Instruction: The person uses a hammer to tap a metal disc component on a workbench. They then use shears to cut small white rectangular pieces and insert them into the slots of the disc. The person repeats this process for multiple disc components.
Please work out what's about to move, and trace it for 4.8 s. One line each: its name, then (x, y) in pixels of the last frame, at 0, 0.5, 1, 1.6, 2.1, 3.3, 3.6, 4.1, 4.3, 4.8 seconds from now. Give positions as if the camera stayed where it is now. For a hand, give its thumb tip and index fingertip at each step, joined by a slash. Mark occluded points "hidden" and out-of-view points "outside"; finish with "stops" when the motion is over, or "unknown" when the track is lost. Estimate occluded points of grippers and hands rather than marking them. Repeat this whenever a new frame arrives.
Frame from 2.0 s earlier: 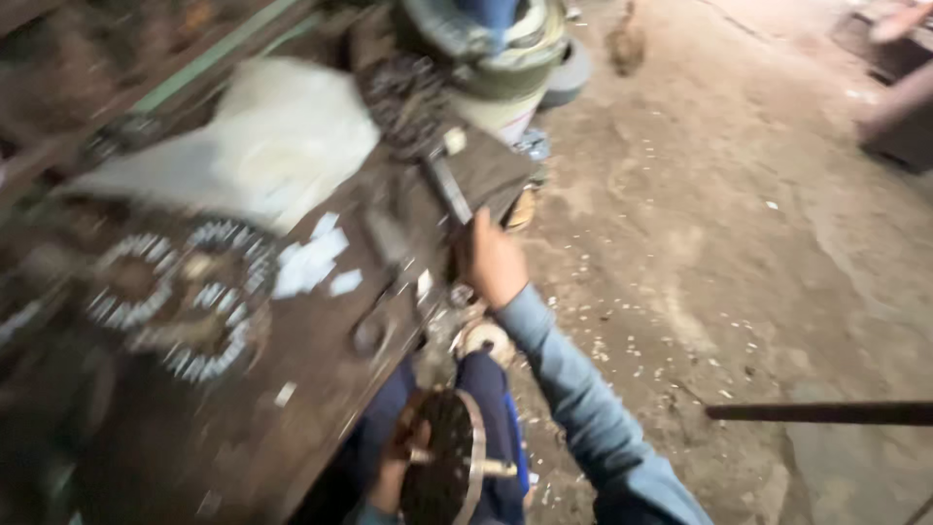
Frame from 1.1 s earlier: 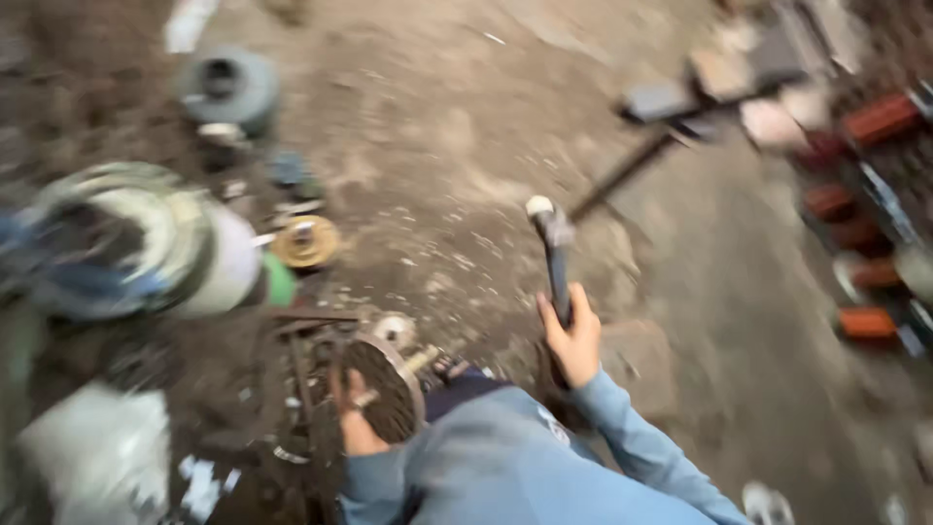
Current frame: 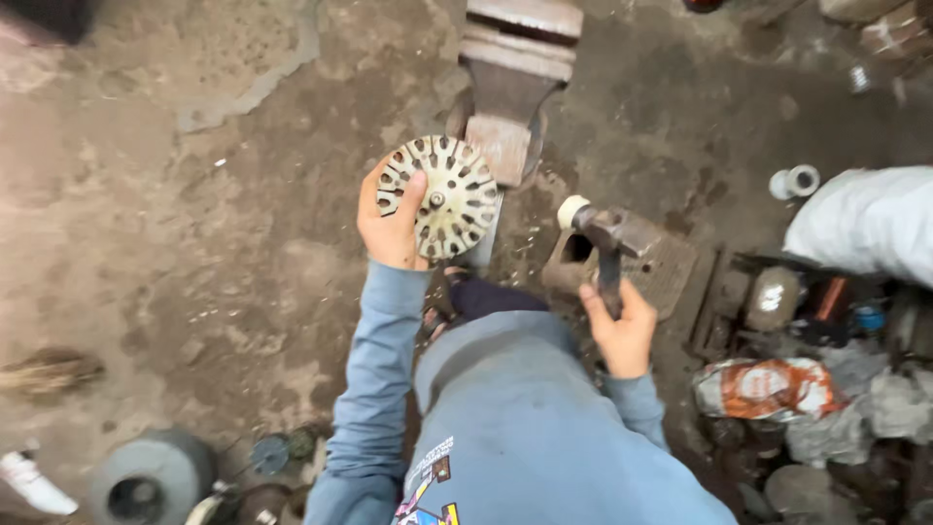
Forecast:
hammer with white-capped head: (608, 255) (558, 234) (623, 227) (529, 179) (563, 162) (529, 223) (540, 208) (562, 149) (594, 214) (735, 252)
slotted metal disc with shaft: (436, 198) (427, 194) (425, 197) (422, 202) (416, 191) (432, 167) (442, 160) (449, 136) (449, 130) (462, 132)
left hand: (420, 177)/(395, 154) (422, 176)/(403, 145) (419, 182)/(400, 153) (422, 183)/(402, 156) (412, 171)/(393, 144) (446, 136)/(417, 128) (441, 90)/(425, 118) (424, 65)/(421, 93) (420, 60)/(419, 91) (429, 60)/(430, 92)
right hand: (585, 284)/(597, 287) (547, 267)/(573, 242) (554, 244)/(573, 220) (553, 217)/(564, 215) (561, 208)/(568, 220) (538, 265)/(552, 277) (547, 259)/(553, 270) (561, 228)/(575, 243) (538, 273)/(541, 238) (574, 266)/(571, 235)

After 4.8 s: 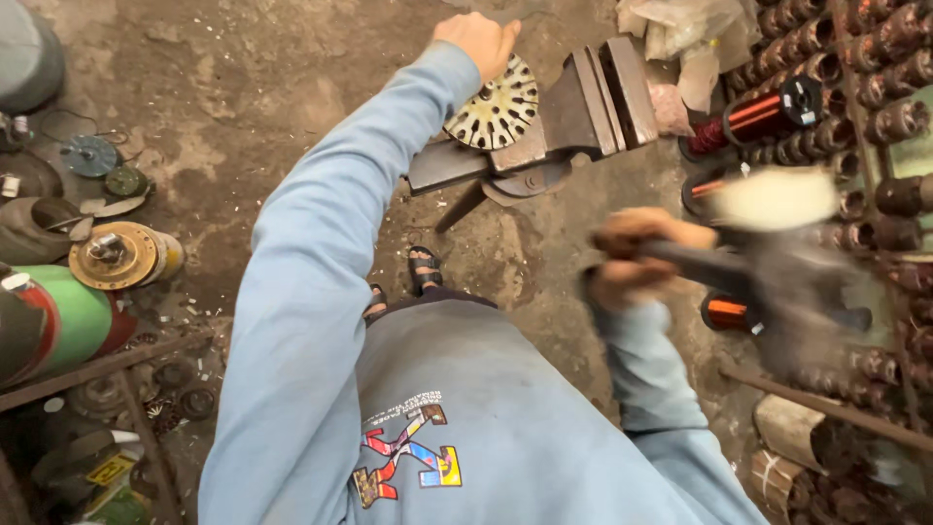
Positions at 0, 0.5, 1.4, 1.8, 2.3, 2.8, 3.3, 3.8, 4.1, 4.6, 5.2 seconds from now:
hammer with white-capped head: (758, 270) (567, 199) (584, 126) (558, 125) (508, 169) (592, 191) (633, 225) (615, 210) (642, 100) (631, 31) outside
slotted metal disc with shaft: (491, 101) (493, 100) (492, 107) (485, 108) (476, 110) (449, 105) (430, 116) (409, 106) (422, 103) (487, 94) (478, 152)
left hand: (514, 22)/(484, 49) (517, 20)/(488, 48) (508, 24)/(488, 44) (496, 44)/(489, 50) (497, 27)/(474, 59) (439, 12)/(435, 58) (393, 36)/(429, 72) (396, 83)/(414, 110) (431, 97)/(437, 109) (422, 108)/(474, 100) outside/(436, 87)
right hand: (629, 237)/(614, 218) (562, 239)/(559, 266) (575, 202)/(589, 143) (557, 212)/(575, 161) (519, 230)/(528, 187) (551, 252)/(563, 250) (587, 274)/(596, 287) (572, 265)/(575, 255) (577, 123)/(569, 94) (553, 72)/(545, 93) (578, 43)/(575, 76)

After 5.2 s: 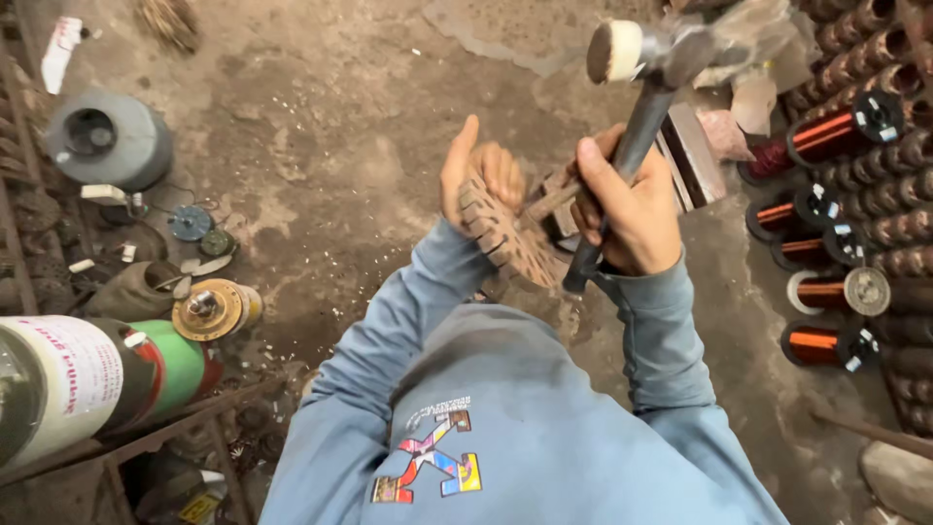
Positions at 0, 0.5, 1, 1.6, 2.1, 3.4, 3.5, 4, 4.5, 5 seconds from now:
hammer with white-capped head: (656, 95) (667, 212) (652, 217) (691, 229) (693, 246) (585, 227) (602, 222) (607, 251) (591, 259) (584, 262)
slotted metal disc with shaft: (510, 230) (532, 228) (527, 246) (510, 173) (512, 179) (520, 187) (521, 185) (520, 186) (520, 192) (523, 193)
left hand: (468, 114)/(481, 180) (506, 93)/(510, 176) (499, 170)/(561, 194) (506, 155)/(494, 137) (511, 162)/(502, 141) (523, 168)/(511, 144) (520, 168)/(510, 145) (521, 168)/(510, 147) (523, 174)/(513, 155) (524, 176)/(513, 156)
right hand: (589, 151)/(590, 174) (618, 225)/(605, 206) (588, 237)/(585, 214) (653, 256)/(649, 253) (667, 288)/(678, 266) (594, 257)/(604, 222) (608, 259)/(615, 223) (609, 280)/(615, 255) (581, 300)/(601, 270) (566, 297)/(595, 266)

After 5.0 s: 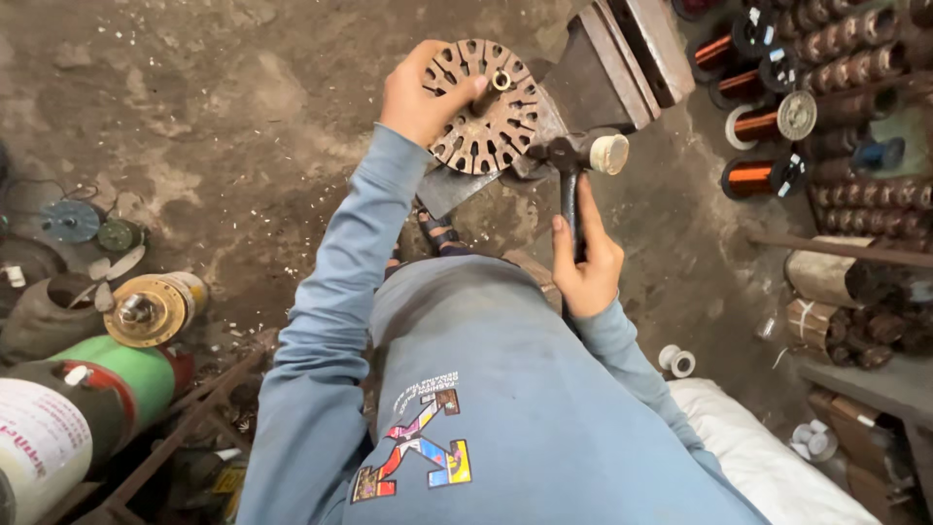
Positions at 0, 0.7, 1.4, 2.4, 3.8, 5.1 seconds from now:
hammer with white-capped head: (570, 178) (587, 165) (583, 158) (568, 154) (602, 220) (613, 176)
slotted metal disc with shaft: (480, 106) (472, 108) (478, 105) (477, 112) (502, 111) (510, 121)
left hand: (476, 85)/(455, 58) (474, 79)/(443, 57) (472, 81)/(442, 59) (474, 88)/(446, 69) (504, 91)/(477, 54) (515, 100)/(489, 68)
right hand: (558, 222)/(584, 180) (568, 211)/(606, 173) (566, 203)/(606, 165) (559, 198)/(585, 152) (598, 252)/(605, 230) (608, 209)/(624, 174)

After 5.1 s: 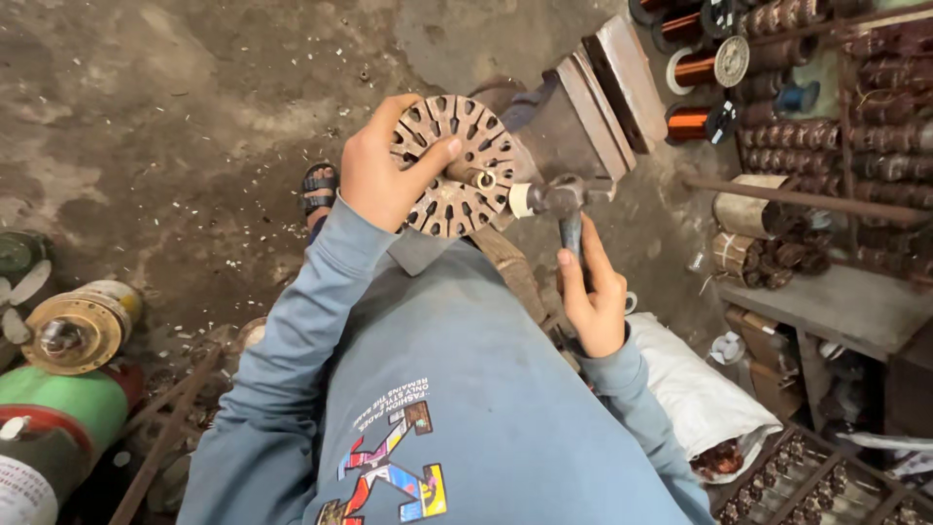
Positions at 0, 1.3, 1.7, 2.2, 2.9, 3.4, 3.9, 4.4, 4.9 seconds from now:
hammer with white-capped head: (570, 216) (573, 209) (576, 211) (579, 207) (653, 226) (635, 239) (582, 229) (603, 204) (600, 191)
slotted metal disc with shaft: (450, 166) (442, 161) (446, 165) (452, 207) (471, 247) (483, 261) (450, 206) (511, 139) (486, 123)
left hand: (454, 144)/(423, 103) (439, 147)/(416, 104) (440, 163)/(426, 119) (439, 194)/(437, 151) (477, 257)/(469, 210) (491, 276)/(497, 216) (453, 208)/(446, 179) (516, 164)/(554, 131) (510, 158)/(535, 144)
right hand: (564, 254)/(581, 213) (571, 249)/(587, 206) (571, 247)/(586, 207) (573, 245)/(586, 203) (665, 276)/(675, 228) (632, 292)/(650, 237) (565, 272)/(577, 231) (580, 248)/(601, 208) (558, 232)/(574, 218)

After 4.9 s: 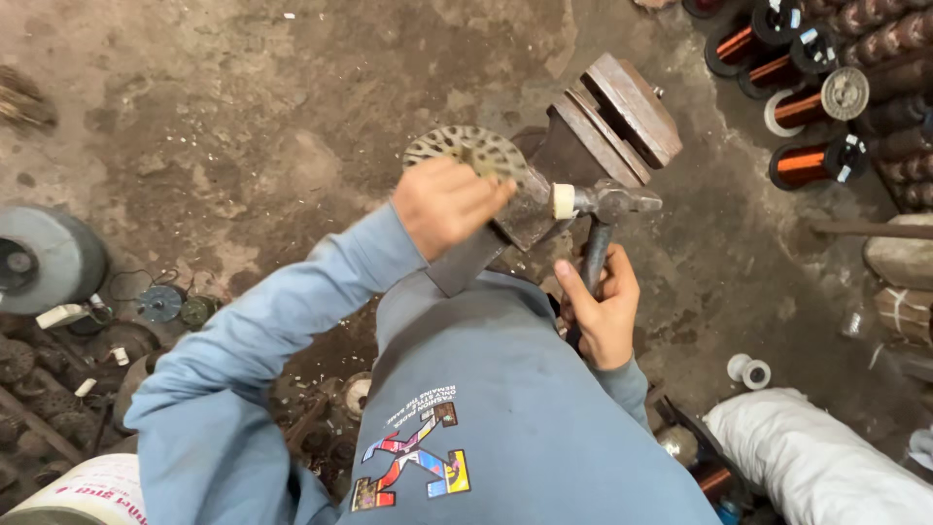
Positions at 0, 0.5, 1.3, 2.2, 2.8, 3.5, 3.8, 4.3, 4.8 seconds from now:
hammer with white-capped head: (602, 223) (587, 176) (644, 200) (616, 182) (672, 193) (630, 207) (633, 166) (577, 198) (596, 288)
slotted metal disc with shaft: (465, 165) (474, 184) (461, 170) (460, 181) (464, 189) (471, 179) (471, 182) (477, 190) (414, 342)
left hand: (492, 194)/(512, 180) (498, 246)/(510, 225) (452, 146)/(434, 137) (454, 156)/(430, 147) (456, 163)/(434, 153) (462, 156)/(437, 148) (465, 158)/(442, 151) (462, 162)/(450, 156) (392, 324)/(380, 317)
right hand: (559, 265)/(580, 252) (529, 208)/(566, 217) (594, 236)/(618, 218) (611, 228)/(622, 209) (670, 240)/(661, 230) (617, 222)/(623, 201) (646, 206)/(644, 197) (585, 227)/(580, 226) (577, 322)/(584, 320)

